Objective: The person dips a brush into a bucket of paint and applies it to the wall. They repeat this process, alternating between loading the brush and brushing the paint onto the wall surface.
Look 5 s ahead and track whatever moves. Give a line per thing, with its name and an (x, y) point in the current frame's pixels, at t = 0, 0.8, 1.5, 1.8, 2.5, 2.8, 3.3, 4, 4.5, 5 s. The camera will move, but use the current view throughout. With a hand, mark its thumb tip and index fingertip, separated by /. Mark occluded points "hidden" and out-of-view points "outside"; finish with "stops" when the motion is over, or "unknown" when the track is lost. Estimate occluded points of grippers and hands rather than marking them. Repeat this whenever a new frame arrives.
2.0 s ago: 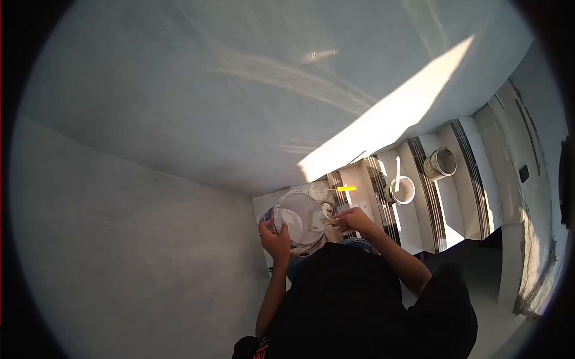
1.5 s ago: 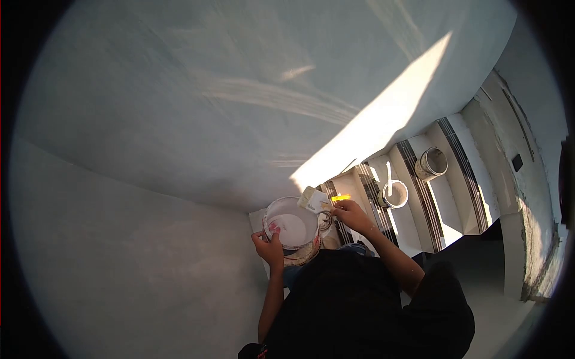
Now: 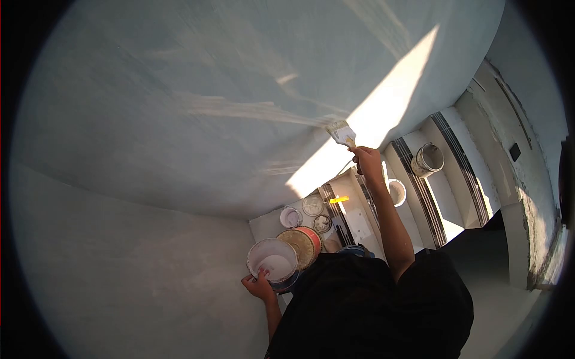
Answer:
paintbrush with wooden handle: (345, 136) (337, 161) (315, 167) (299, 150) (278, 168) (290, 203) (261, 188) (237, 157) (316, 186) (345, 131)
open paint bucket with dark label: (273, 264) (270, 265) (259, 275) (249, 281) (236, 284) (236, 291) (235, 292) (241, 290) (237, 291) (247, 289)
left hand: (261, 269)/(252, 275) (259, 271)/(250, 277) (248, 285)/(239, 288) (239, 290)/(230, 293) (226, 295)/(217, 295) (226, 300)/(218, 300) (225, 300)/(217, 300) (231, 299)/(223, 300) (228, 301)/(221, 303) (236, 300)/(229, 302)
right hand: (354, 150)/(349, 151) (344, 169)/(341, 172) (318, 171)/(318, 179) (301, 160)/(303, 168) (281, 186)/(281, 191) (292, 208)/(293, 214) (273, 205)/(273, 208) (244, 177)/(243, 186) (323, 196)/(319, 200) (349, 134)/(350, 142)

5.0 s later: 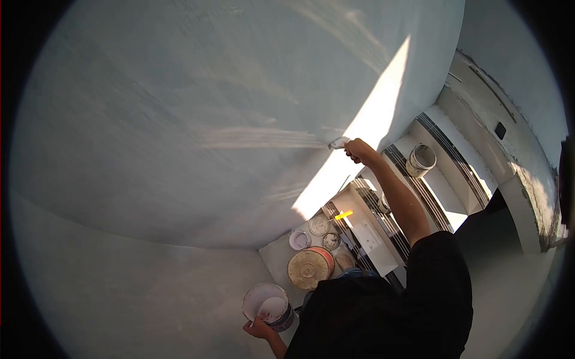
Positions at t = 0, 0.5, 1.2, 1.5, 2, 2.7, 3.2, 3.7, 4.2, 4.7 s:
paintbrush with wooden handle: (341, 143) (349, 52) (345, 137) (343, 149) outside (342, 154) outside (334, 69) (341, 150) (337, 1)
open paint bucket with dark label: (268, 306) (279, 291) (280, 297) (278, 297) (281, 295) (277, 301) (275, 292) (275, 299) (269, 303) (272, 294)
left hand: (258, 318)/(251, 321) (270, 303)/(262, 306) (271, 306)/(263, 309) (270, 305)/(262, 310) (273, 303)/(263, 305) (267, 309)/(258, 312) (266, 301)/(258, 303) (266, 307)/(258, 310) (261, 311)/(254, 313) (262, 304)/(254, 305)
right hand: (345, 145)/(346, 151) (361, 50)/(359, 64) (349, 145)/(350, 155) (347, 153)/(346, 161) outside/(351, 5) (347, 158)/(346, 166) outside/(352, 6) (343, 87)/(346, 102) (346, 157)/(345, 164) (360, 22)/(356, 40)

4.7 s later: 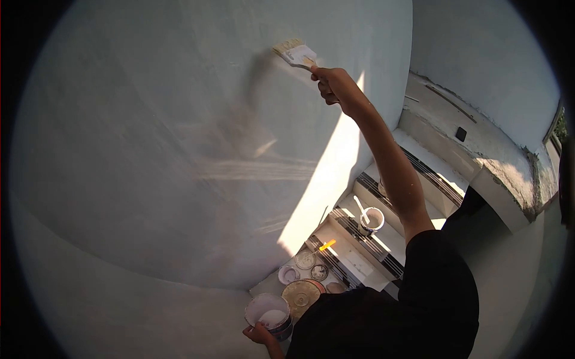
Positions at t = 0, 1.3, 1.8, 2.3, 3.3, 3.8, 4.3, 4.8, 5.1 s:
paintbrush with wooden handle: (300, 57) (300, 77) outside (316, 165) (310, 201) (295, 145) (272, 46) (308, 197) (294, 167)
open paint bucket with dark label: (269, 315) (265, 317) (265, 319) (264, 324) (264, 331) (265, 342) (261, 324) (270, 339) (267, 336)
left hand: (260, 325)/(252, 328) (257, 326)/(252, 329) (257, 330)/(252, 332) (255, 336)/(248, 339) (253, 338)/(245, 343) (257, 349)/(249, 355) (253, 333)/(246, 339) (260, 345)/(252, 350) (258, 344)/(251, 350)
right hand: (315, 69)/(313, 82) (316, 81)/(319, 84) outside (326, 179)/(328, 188) (316, 204)/(314, 209) (305, 148)/(304, 156) (286, 66)/(279, 77) (312, 200)/(312, 208) (299, 169)/(299, 178)

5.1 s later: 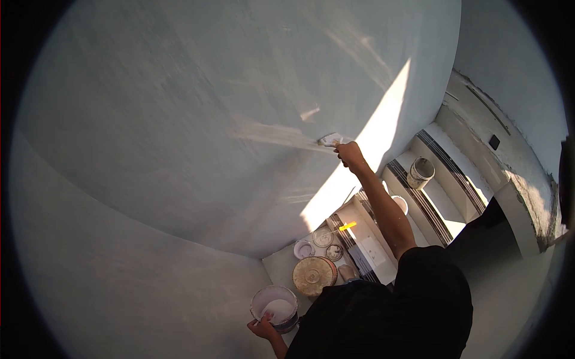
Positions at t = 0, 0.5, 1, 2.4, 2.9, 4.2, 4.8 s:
paintbrush with wooden handle: (332, 141) (329, 76) (334, 160) (336, 161) (319, 44) (320, 178) (292, 34)
open paint bucket with dark label: (275, 309) (276, 306) (272, 315) (269, 297) (269, 302) (269, 305) (264, 302)
left hand: (264, 315)/(256, 320) (266, 312)/(258, 318) (264, 322)/(255, 327) (260, 305)/(251, 308) (260, 308)/(250, 311) (260, 315)/(250, 317) (254, 307)/(245, 311)
right hand: (337, 144)/(336, 153) (345, 93)/(338, 103) (339, 164)/(338, 171) (342, 166)/(341, 172) (332, 65)/(329, 79) (323, 181)/(322, 191) (309, 47)/(305, 63)

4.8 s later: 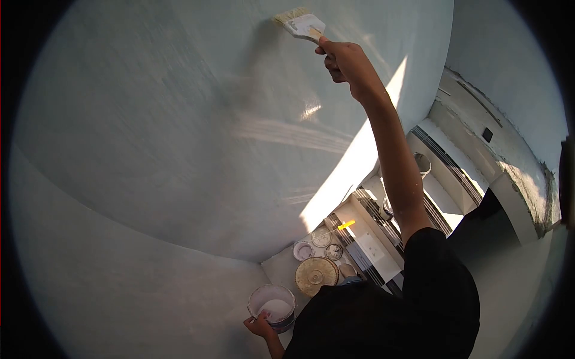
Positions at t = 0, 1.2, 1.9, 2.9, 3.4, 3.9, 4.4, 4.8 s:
paintbrush with wooden handle: (306, 27) (320, 181) outside (314, 175) outside (325, 134) (335, 180) (326, 94)
open paint bucket with dark label: (272, 307) (273, 316) (272, 307) (272, 316) (275, 318) (277, 318) (281, 316) (280, 309)
left hand: (263, 313)/(253, 318) (265, 323)/(255, 329) (263, 313)/(254, 317) (264, 321)/(255, 326) (265, 326)/(256, 327) (269, 325)/(260, 330) (274, 324)/(265, 329) (271, 316)/(263, 320)
right hand: (323, 40)/(318, 57) (324, 186)/(322, 194) (299, 16)/(292, 32) (316, 179)/(317, 188) (293, 20)/(295, 41) (331, 143)/(333, 157) (338, 183)/(339, 193) (336, 100)/(339, 115)

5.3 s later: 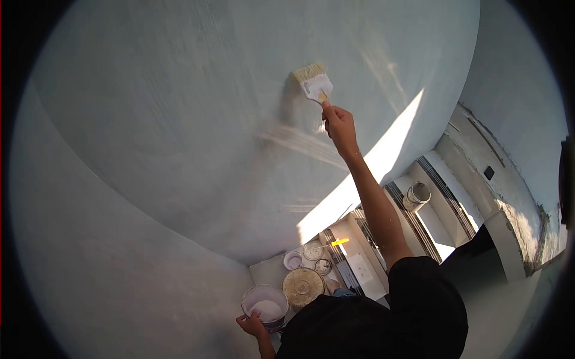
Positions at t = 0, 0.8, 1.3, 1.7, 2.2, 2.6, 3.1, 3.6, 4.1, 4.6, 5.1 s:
paintbrush with wooden handle: (316, 87) (321, 115) (324, 112) (329, 194) (333, 132) (315, 86) (323, 191) (331, 191) (326, 115) (311, 148) (319, 187)
open paint bucket with dark label: (265, 308) (260, 314) (258, 314) (254, 315) (256, 307) (257, 305) (257, 312) (259, 311) (258, 315) (260, 307) (256, 311)
left hand: (255, 313)/(246, 317) (250, 320)/(241, 322) (247, 320)/(238, 323) (245, 321)/(235, 323) (247, 314)/(238, 315) (247, 312)/(238, 314) (247, 318)/(238, 320) (250, 318)/(240, 321) (247, 320)/(238, 322) (249, 312)/(242, 317) (246, 318)/(237, 320)
right hand: (327, 108)/(326, 126) (327, 124)/(327, 138) (327, 125)/(329, 141) (331, 199)/(332, 210) (338, 140)/(339, 155) (322, 107)/(322, 127) (325, 198)/(327, 210) (333, 197)/(331, 203) (336, 125)/(329, 135) (317, 158)/(319, 172) (321, 190)/(322, 200)

